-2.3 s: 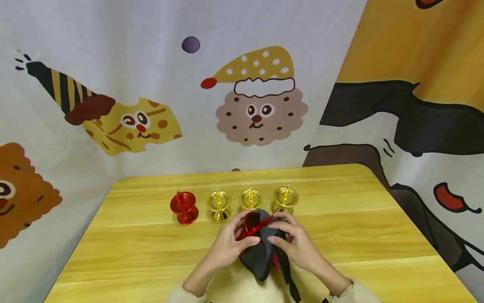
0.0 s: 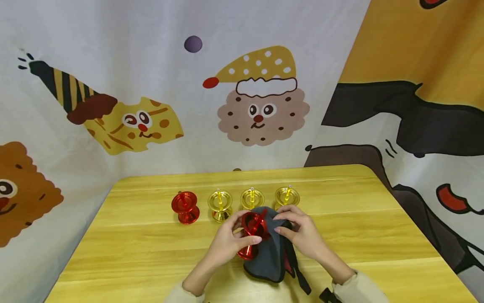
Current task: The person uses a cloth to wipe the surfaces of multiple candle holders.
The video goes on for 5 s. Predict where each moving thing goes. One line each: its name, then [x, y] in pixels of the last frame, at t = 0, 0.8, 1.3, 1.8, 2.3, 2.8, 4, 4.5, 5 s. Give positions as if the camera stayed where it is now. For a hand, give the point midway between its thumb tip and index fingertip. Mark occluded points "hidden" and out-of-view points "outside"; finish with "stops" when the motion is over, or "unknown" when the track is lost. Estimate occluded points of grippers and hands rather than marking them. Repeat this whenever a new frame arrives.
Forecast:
red candle holder: [251, 232] [254, 222] [261, 220] [260, 222] [265, 221] [259, 223] [263, 220] stops
left hand: [257, 224] [254, 212] [261, 225] [265, 228] [262, 228] [264, 230] [263, 226] [268, 226] [262, 228]

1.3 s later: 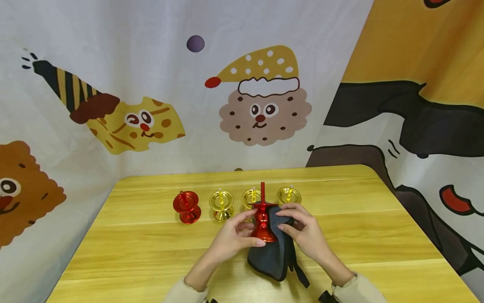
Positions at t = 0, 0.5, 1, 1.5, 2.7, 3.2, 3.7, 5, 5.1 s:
red candle holder: [262, 221] [262, 222] [266, 221] [260, 223] [264, 220] [264, 221] [267, 221] [264, 232] [263, 234]
right hand: [279, 221] [274, 224] [282, 224] [273, 227] [281, 225] [280, 226] [284, 223] [282, 235] [282, 236]

